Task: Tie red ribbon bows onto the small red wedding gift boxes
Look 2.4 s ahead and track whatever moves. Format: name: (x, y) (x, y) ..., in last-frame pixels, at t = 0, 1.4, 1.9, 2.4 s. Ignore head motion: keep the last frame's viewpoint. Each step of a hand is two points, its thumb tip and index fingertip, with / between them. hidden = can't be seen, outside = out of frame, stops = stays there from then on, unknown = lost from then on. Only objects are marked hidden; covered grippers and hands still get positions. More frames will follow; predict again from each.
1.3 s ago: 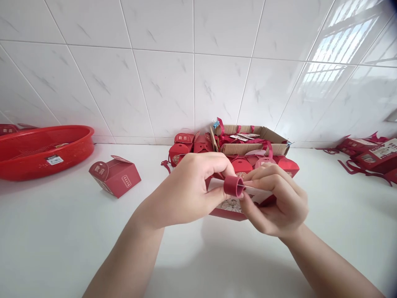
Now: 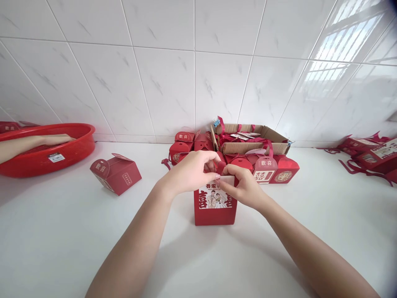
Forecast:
red wedding gift box with cartoon couple label and strap handle: (215, 199) (220, 191) (219, 191) (265, 204)
left hand: (221, 175)/(223, 171) (187, 157)/(187, 141) unknown
right hand: (217, 182)/(225, 184) (229, 169)/(231, 169) (242, 156)/(231, 153) (286, 139)/(275, 150)

